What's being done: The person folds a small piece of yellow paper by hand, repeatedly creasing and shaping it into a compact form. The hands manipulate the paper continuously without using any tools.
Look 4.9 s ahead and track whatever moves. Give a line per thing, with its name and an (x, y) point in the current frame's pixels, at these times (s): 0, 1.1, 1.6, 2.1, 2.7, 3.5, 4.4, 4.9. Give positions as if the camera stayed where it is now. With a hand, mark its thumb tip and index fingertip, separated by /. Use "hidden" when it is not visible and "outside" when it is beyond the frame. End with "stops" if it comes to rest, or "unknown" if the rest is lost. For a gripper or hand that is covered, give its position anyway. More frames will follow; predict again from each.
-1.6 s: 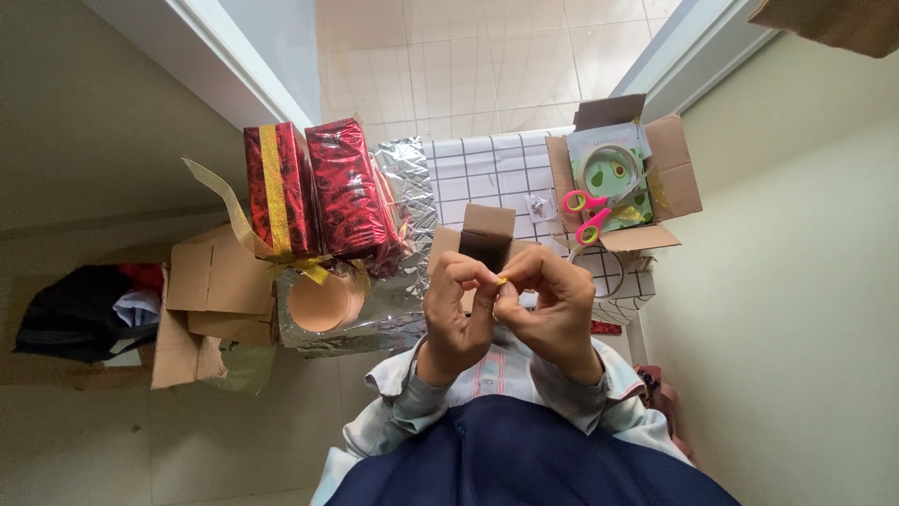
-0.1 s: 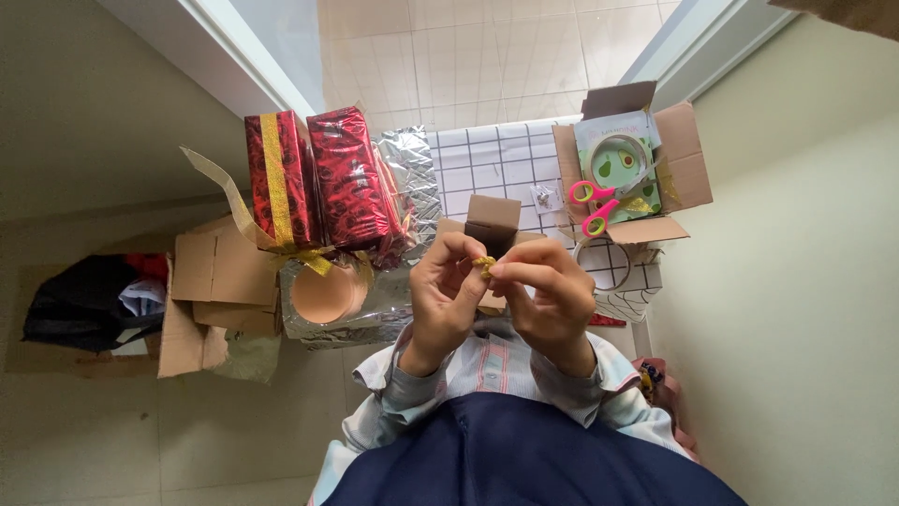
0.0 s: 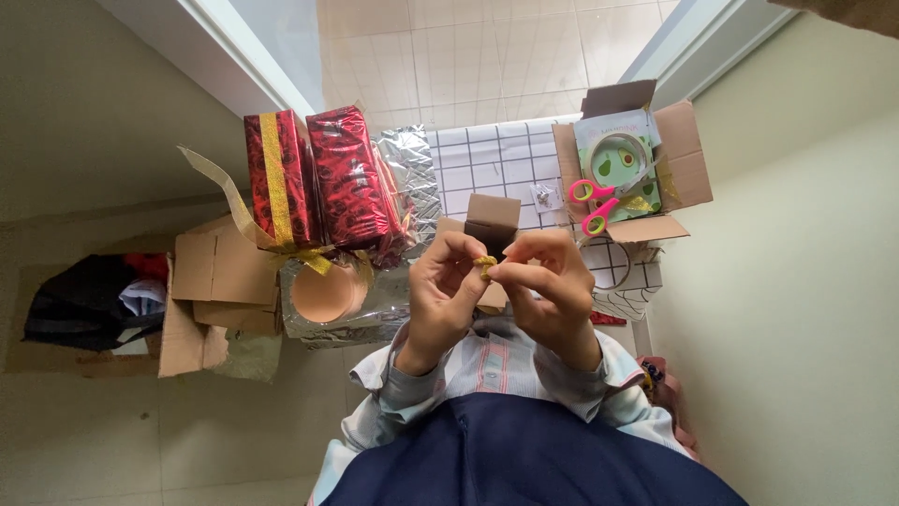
small folded yellow paper: (485, 264) (500, 264) (498, 266) (500, 273) (498, 273) (502, 280) (502, 296) (494, 286)
left hand: (489, 265)/(481, 262) (497, 270)/(494, 264) (491, 263)/(493, 269) (496, 270)/(495, 273) (496, 276)/(492, 274) (507, 290)/(494, 286) (505, 301)/(502, 287) (494, 292)/(490, 279)
right hand: (497, 259)/(488, 272) (503, 264)/(502, 257) (503, 262)/(500, 257) (500, 265)/(503, 269) (493, 265)/(502, 267) (500, 273)/(509, 287) (497, 291)/(512, 299) (497, 280)/(499, 295)

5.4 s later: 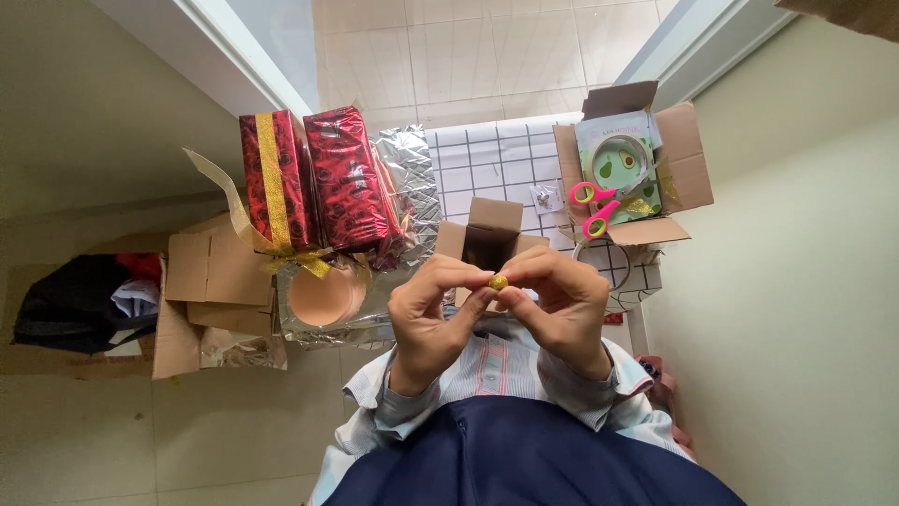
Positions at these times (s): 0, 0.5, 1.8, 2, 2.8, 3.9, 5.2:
small folded yellow paper: (497, 281) (501, 279) (485, 260) (489, 265) (476, 267) (480, 270) (491, 245)
left hand: (498, 286)/(489, 276) (501, 284)/(496, 278) (483, 266)/(482, 257) (487, 269)/(484, 258) (492, 275)/(480, 256) (492, 270)/(479, 267) (483, 253)/(483, 239)
right hand: (497, 289)/(499, 280) (504, 273)/(502, 277) (496, 264)/(490, 271) (497, 260)/(496, 269) (488, 266)/(485, 267) (486, 260)/(486, 267) (500, 242)/(497, 239)

